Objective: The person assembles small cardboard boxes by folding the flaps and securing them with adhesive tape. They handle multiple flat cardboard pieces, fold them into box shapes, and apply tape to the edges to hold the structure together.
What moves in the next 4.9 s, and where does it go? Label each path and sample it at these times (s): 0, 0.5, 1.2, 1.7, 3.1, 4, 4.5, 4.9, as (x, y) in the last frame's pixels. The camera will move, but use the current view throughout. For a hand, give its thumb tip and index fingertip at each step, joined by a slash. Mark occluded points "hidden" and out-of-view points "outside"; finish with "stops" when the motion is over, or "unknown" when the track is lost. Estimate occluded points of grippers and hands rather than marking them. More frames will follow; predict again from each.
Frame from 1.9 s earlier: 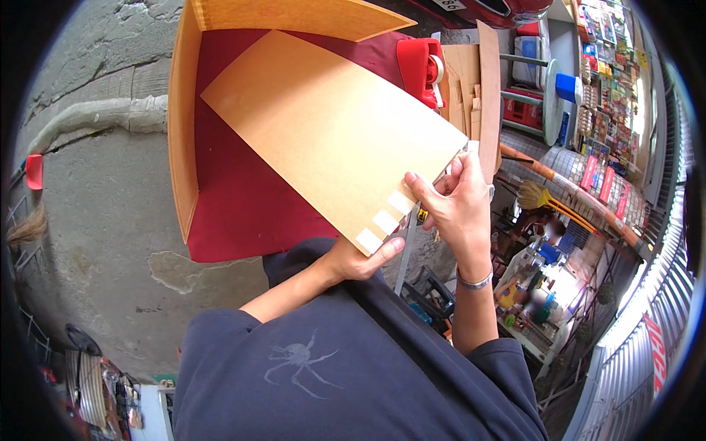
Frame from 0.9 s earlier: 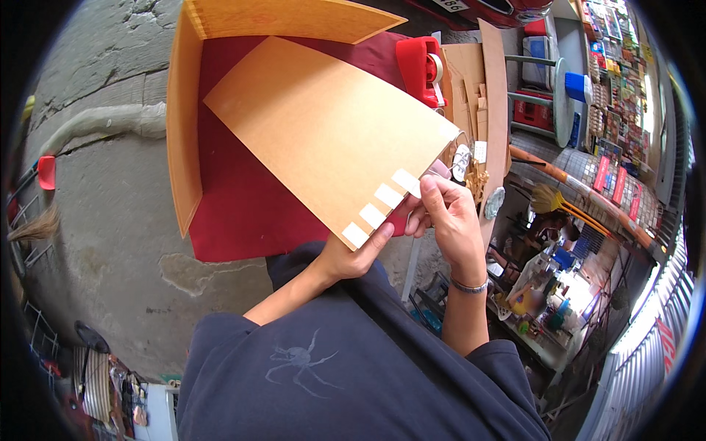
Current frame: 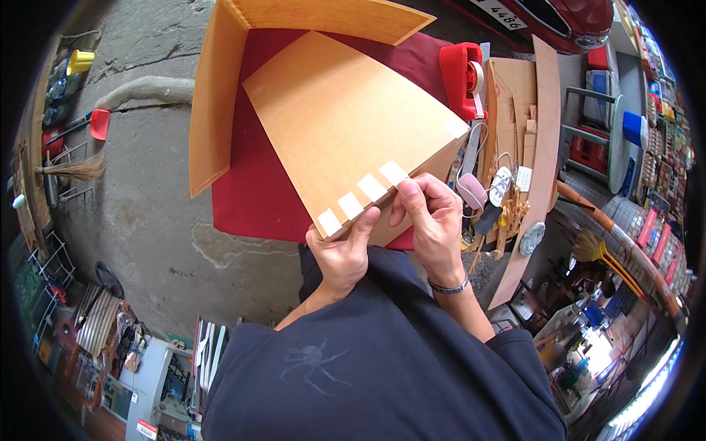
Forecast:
taped two-panel cardboard piece: (353, 135) (352, 135) (352, 138) (357, 138) (364, 156) (355, 129) (348, 127) (349, 128)
short strip of tape: (395, 174) (395, 174) (391, 174) (389, 173) (331, 165) (402, 180) (416, 185) (418, 185)
short strip of tape: hidden hidden hidden hidden (470, 120) (422, 167) stops
left hand: (372, 210)/(366, 194) (373, 209)/(368, 195) (370, 209)/(363, 195) (366, 207)/(360, 195) (336, 253)/(322, 208) (379, 225)/(380, 207) (385, 229)/(388, 209) (386, 230)/(388, 209)
right hand: (405, 181)/(396, 202) (406, 181)/(396, 201) (412, 180)/(411, 210) (393, 183)/(473, 135) (471, 122)/(475, 122) (431, 159)/(467, 158) (431, 155)/(466, 154) (433, 152)/(469, 152)

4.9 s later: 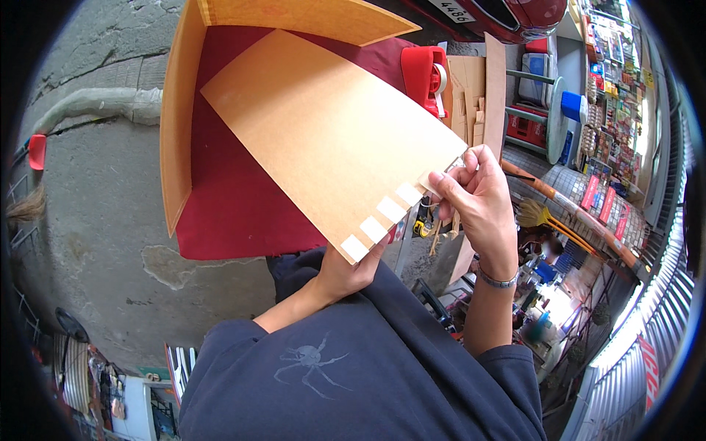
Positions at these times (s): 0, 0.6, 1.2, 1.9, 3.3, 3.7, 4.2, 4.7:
taped two-panel cardboard piece: (335, 140) (336, 141) (336, 142) (347, 147) (382, 172) (383, 171) stops
short strip of tape: (428, 181) (427, 179) (426, 178) (422, 173) (408, 168) (407, 167) (399, 164) (392, 158)
left hand: (383, 238)/(384, 219) (384, 238)/(385, 220) (382, 235)/(382, 218) (375, 234)/(356, 226) (403, 181)/(399, 166) (403, 181)/(400, 169) (402, 184)/(398, 171) (417, 179)/(411, 165)
right hand: (436, 170)/(466, 167) (433, 165)/(465, 163) (431, 170)/(454, 166) (430, 177)/(424, 187) (416, 171)/(409, 190) (413, 172)/(405, 191) (410, 167)/(400, 192) (407, 164)/(407, 184)

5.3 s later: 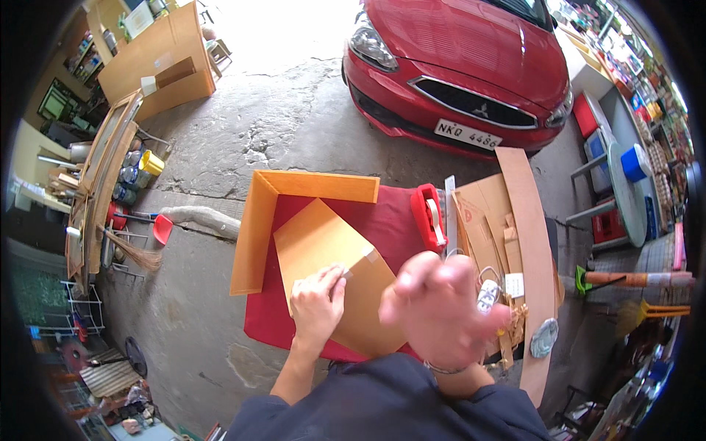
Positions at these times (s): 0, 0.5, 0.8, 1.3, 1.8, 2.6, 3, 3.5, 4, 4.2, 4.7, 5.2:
taped two-panel cardboard piece: (336, 270) (347, 286) (351, 286) (357, 285) (357, 282) (329, 264) (319, 258) (321, 257) stops
short strip of tape: hidden hidden hidden (435, 235) (442, 233) (366, 260) (365, 258) (365, 262) stops
left hand: (344, 280)/(343, 269) (339, 276)/(334, 266) (341, 273)/(336, 264) (339, 272)/(337, 268) (341, 274)/(339, 267) (355, 273)/(348, 250) (355, 273)/(354, 252) (357, 274)/(358, 257) (356, 274)/(359, 262) (356, 275)/(359, 263) (359, 271)/(360, 254) (358, 273)/(360, 255)
right hand: (503, 310)/(438, 278) (607, 367)/(602, 406) (493, 309)/(466, 306) (438, 233)/(437, 233) (447, 239)/(446, 240) (371, 257)/(392, 253) (368, 252)/(387, 249) (369, 254)/(386, 252) (368, 256)/(385, 259) (367, 255)/(379, 270) (367, 262)/(369, 276) (367, 266)/(368, 278)

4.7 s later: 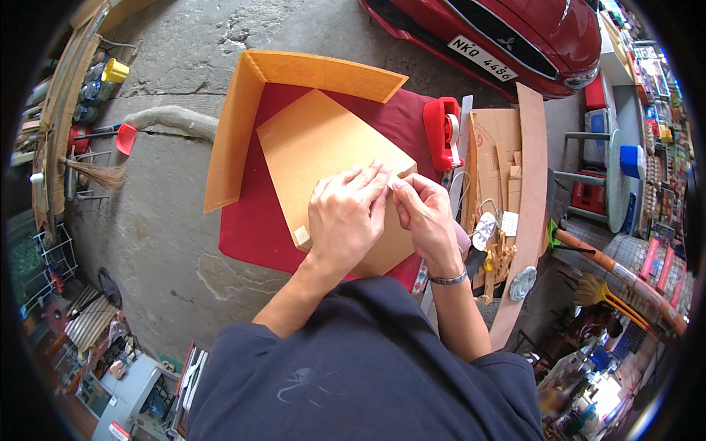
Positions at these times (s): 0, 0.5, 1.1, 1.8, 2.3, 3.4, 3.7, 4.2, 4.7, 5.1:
taped two-panel cardboard piece: (339, 170) (340, 169) (349, 175) (335, 169) (334, 162) (326, 159) (322, 154) (335, 159) (346, 158) (344, 154)
short strip of tape: (392, 180) (392, 181) (435, 177) (389, 167) (391, 175) (409, 180) (413, 181) (396, 177) (419, 184) (389, 164)
left hand: (384, 189)/(388, 168) (382, 192)/(387, 169) (374, 192)/(369, 162) (377, 185)/(382, 157) (379, 183)/(383, 166) (408, 204)/(402, 174) (392, 191)/(385, 158) (383, 188)/(385, 163) (376, 176)/(379, 152) (377, 180)/(382, 148)
right hand: (395, 179)/(396, 196) (395, 183)/(394, 200) (437, 190)/(429, 203) (398, 165)/(393, 186) (400, 174)/(393, 194) (435, 184)/(431, 184) (417, 179)/(412, 197) (396, 183)/(396, 190) (423, 194)/(419, 209) (394, 169)/(391, 189)

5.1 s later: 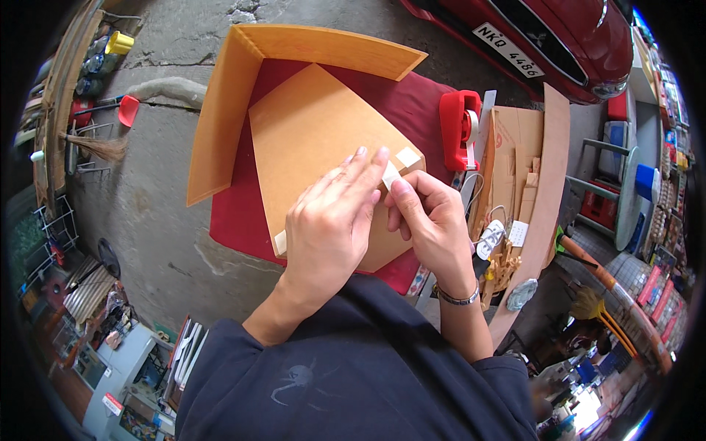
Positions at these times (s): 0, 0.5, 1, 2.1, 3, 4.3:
taped two-panel cardboard piece: (335, 161) (330, 158) (336, 159) (346, 164) (350, 195) (340, 182)
short strip of tape: (390, 175) (395, 180) (394, 182) (379, 169) (375, 157) hidden
left hand: (373, 195)/(384, 157) (373, 193)/(389, 163) (373, 194)/(389, 164) (372, 192)/(380, 163) (370, 191)/(378, 160) (264, 159)/(272, 140)
right hand: (395, 183)/(390, 206) (397, 185)/(396, 208) (392, 193)/(397, 201) (375, 179)/(409, 158) (380, 172)/(407, 150) (360, 260)/(400, 249)

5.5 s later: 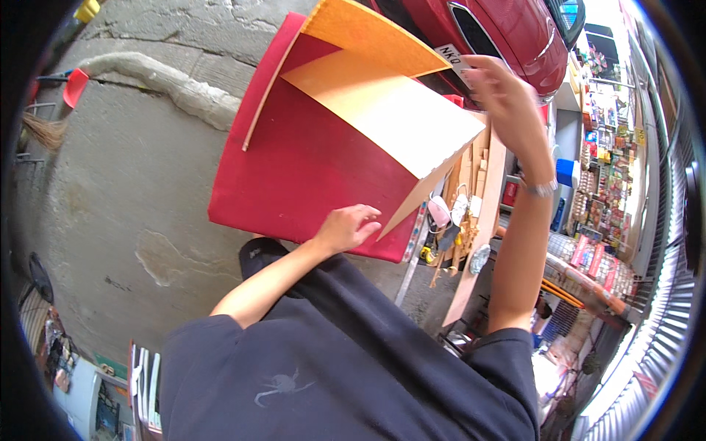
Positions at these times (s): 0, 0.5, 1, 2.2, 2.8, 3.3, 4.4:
taped two-panel cardboard piece: (397, 127) (397, 127) (401, 127) (399, 128) (390, 139) stops
left hand: (378, 225)/(377, 213) (390, 170)/(401, 168) (402, 165)/(407, 156) (397, 154)/(407, 156) (275, 160)/(280, 162) (293, 197)/(287, 197) (181, 265)/(181, 263)
right hand: (470, 74)/(466, 64) (468, 175)/(470, 170) (456, 180)/(461, 172) (474, 144)/(459, 142) (454, 219)/(446, 222) (333, 291)/(330, 296) (249, 345)/(245, 346)

